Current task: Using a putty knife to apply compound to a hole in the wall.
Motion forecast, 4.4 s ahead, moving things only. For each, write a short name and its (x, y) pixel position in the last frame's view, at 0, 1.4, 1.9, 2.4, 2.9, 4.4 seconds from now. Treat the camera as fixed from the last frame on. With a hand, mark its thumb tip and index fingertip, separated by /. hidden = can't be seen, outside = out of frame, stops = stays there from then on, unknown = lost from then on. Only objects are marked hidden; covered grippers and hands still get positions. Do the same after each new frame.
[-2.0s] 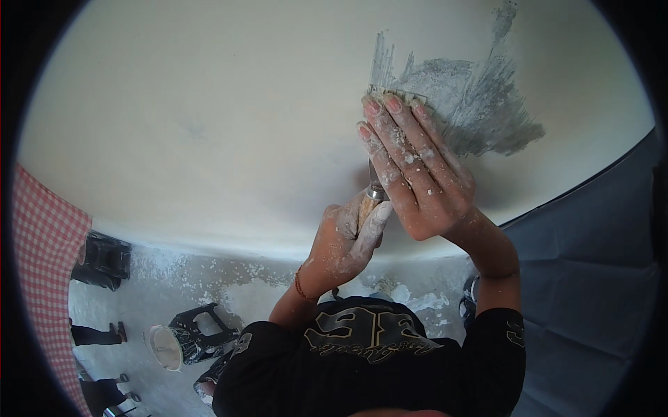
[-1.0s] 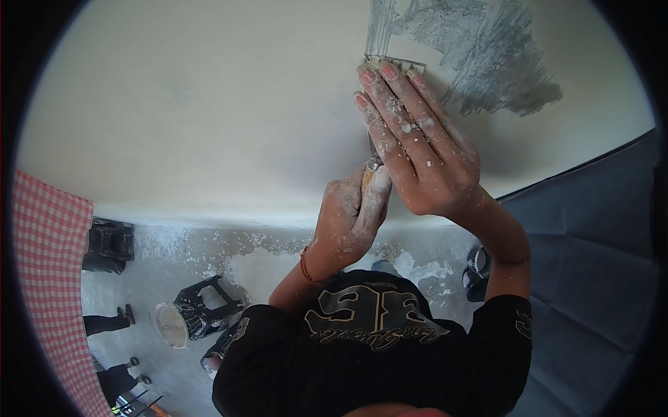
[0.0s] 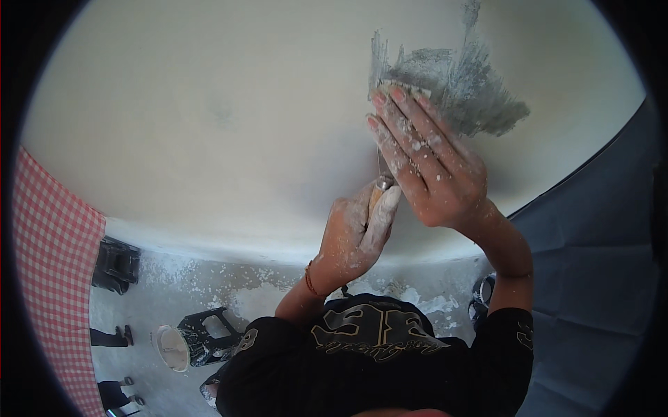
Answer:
putty knife with wooden handle: (388, 166) (373, 145) (375, 167) (375, 159) (376, 137) (374, 158)
left hand: (394, 190)/(387, 213) (382, 167)/(379, 191) (379, 183)/(372, 223) (383, 180)/(380, 204) (381, 159)/(377, 194) (376, 175)/(373, 213)
right hand: (397, 158)/(383, 122) (377, 131)/(364, 105) (385, 157)/(367, 129) (379, 144)/(366, 118) (382, 126)/(365, 93) (383, 152)/(370, 120)

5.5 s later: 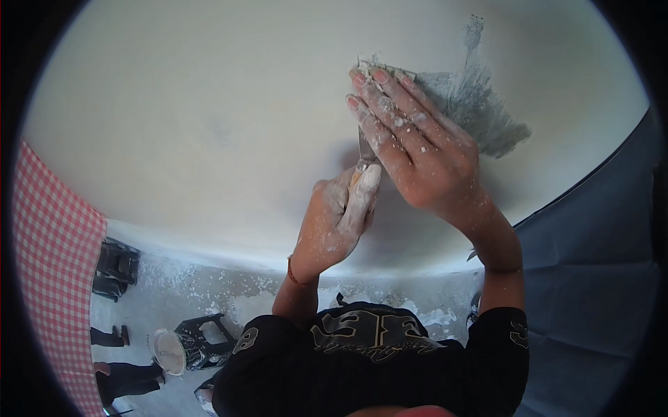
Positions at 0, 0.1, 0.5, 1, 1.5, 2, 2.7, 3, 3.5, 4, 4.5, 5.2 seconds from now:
putty knife with wooden handle: (369, 147) (373, 152) (375, 188) (373, 185) (369, 167) (396, 180) (392, 186) (394, 172) (389, 189) (375, 196) (376, 189) (373, 189)
left hand: (372, 168)/(366, 206) (375, 172)/(371, 209) (380, 211)/(376, 234) (379, 203)/(372, 229) (377, 183)/(372, 213) (400, 204)/(392, 228) (401, 207)/(398, 211) (401, 195)/(396, 206) (393, 210)/(385, 238) (382, 214)/(374, 242) (384, 208)/(376, 231) (378, 214)/(372, 233)
right hand: (379, 134)/(367, 102) (383, 146)/(369, 112) (384, 180)/(368, 153) (381, 174)/(368, 151) (379, 150)/(368, 127) (407, 171)/(395, 143) (401, 171)/(389, 143) (403, 159)/(389, 130) (399, 177)/(383, 149) (382, 184)/(366, 157) (384, 176)/(370, 152) (381, 179)/(366, 150)

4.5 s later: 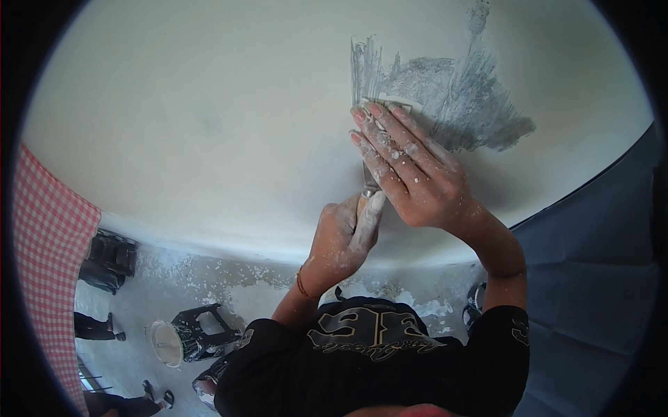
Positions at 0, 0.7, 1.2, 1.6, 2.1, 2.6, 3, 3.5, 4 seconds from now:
putty knife with wooden handle: (373, 176) (369, 176) (368, 181) (366, 165) (361, 156) (365, 174) (367, 172) (364, 136) (359, 175)
left hand: (381, 196)/(372, 219) (375, 202)/(368, 222) (377, 207)/(374, 211) (375, 192)/(377, 192) (368, 176)/(361, 206) (364, 197)/(364, 228) (365, 191)/(370, 219) (362, 156)/(368, 194) (356, 195)/(365, 230)
right hand: (380, 163)/(366, 137) (377, 165)/(362, 135) (372, 165)/(358, 140) (371, 145)/(355, 116) (370, 144)/(353, 114) (386, 167)/(372, 135) (397, 167)/(374, 135) (384, 126)/(370, 96) (381, 171)/(360, 135)

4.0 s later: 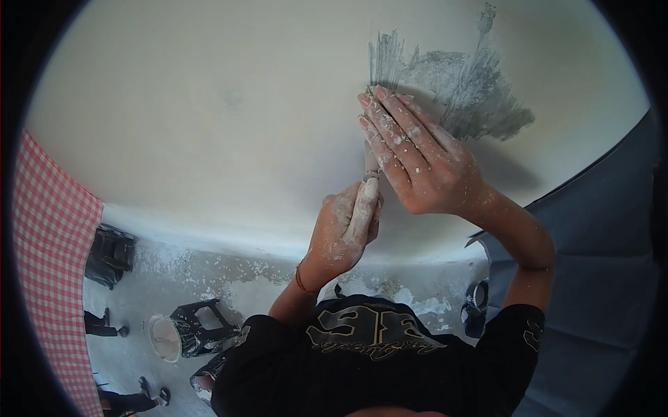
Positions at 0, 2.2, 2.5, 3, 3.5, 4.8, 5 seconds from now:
putty knife with wooden handle: (373, 160) (369, 158) (369, 145) (371, 119) (364, 158) (367, 140) (379, 165)
left hand: (370, 179)/(376, 214) (368, 175)/(368, 209) (369, 166)/(370, 199) (370, 140)/(371, 182) (363, 176)/(363, 214) (367, 163)/(371, 201) (379, 185)/(380, 215)
right hand: (394, 156)/(376, 121) (384, 147)/(369, 122) (383, 135)/(368, 111) (389, 112)/(370, 83) (379, 148)/(361, 121) (381, 130)/(364, 100) (390, 152)/(373, 123)

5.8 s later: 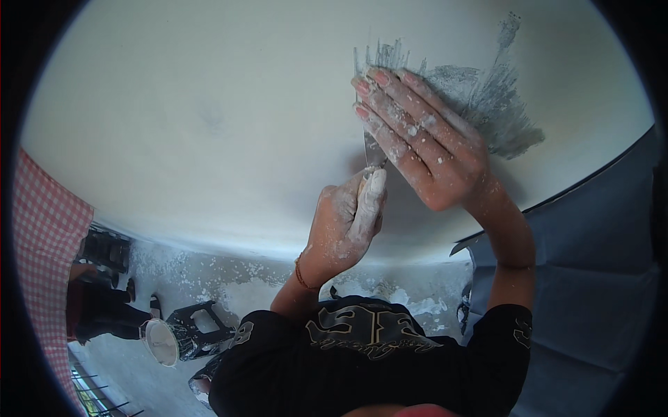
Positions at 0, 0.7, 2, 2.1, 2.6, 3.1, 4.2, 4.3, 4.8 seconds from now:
putty knife with wooden handle: (376, 150) (379, 171) (378, 138) (380, 147) (363, 173) (387, 174) (376, 165) stops
left hand: (378, 174)/(379, 209) (375, 193)/(386, 218) (376, 159)/(385, 182) (376, 171)/(386, 189) (358, 187)/(365, 218) (382, 187)/(386, 214) (376, 180)/(380, 211) (376, 176)/(381, 207) (387, 187)/(385, 206)
right hand: (387, 140)/(367, 108) (390, 136)/(372, 128) (386, 91)/(358, 106) (392, 105)/(359, 119) (363, 147)/(345, 163) (394, 136)/(371, 152) (393, 170)/(372, 139) (395, 167)/(376, 136) (393, 155)/(380, 128)

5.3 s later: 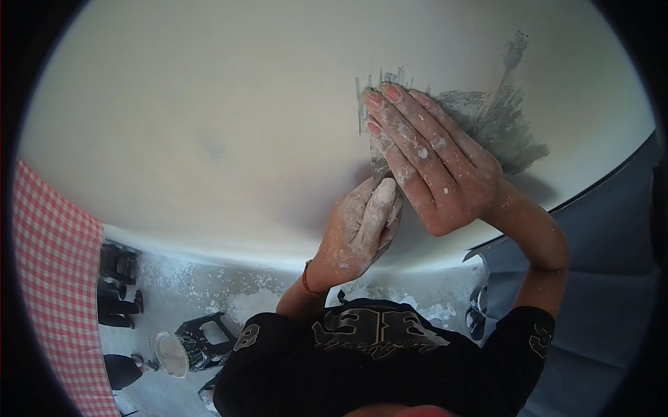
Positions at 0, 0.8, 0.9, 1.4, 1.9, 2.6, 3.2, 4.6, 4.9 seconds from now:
putty knife with wooden handle: (383, 166) (378, 196) (378, 196) (376, 195) (377, 153) (374, 201) (374, 200) (373, 198) (371, 189)
left hand: (388, 182)/(392, 214) (385, 211)/(388, 238) (385, 211)/(388, 237) (384, 212)/(386, 232) (381, 171)/(379, 213) (374, 218)/(380, 251) (380, 219)/(378, 250) (377, 218)/(376, 251) (374, 207)/(372, 246)
right hand: (398, 154)/(383, 123) (395, 190)/(374, 163) (394, 189)/(375, 162) (389, 184)/(375, 159) (396, 143)/(374, 108) (388, 182)/(369, 157) (384, 181)/(369, 157) (386, 182)/(368, 157) (383, 171)/(366, 147)

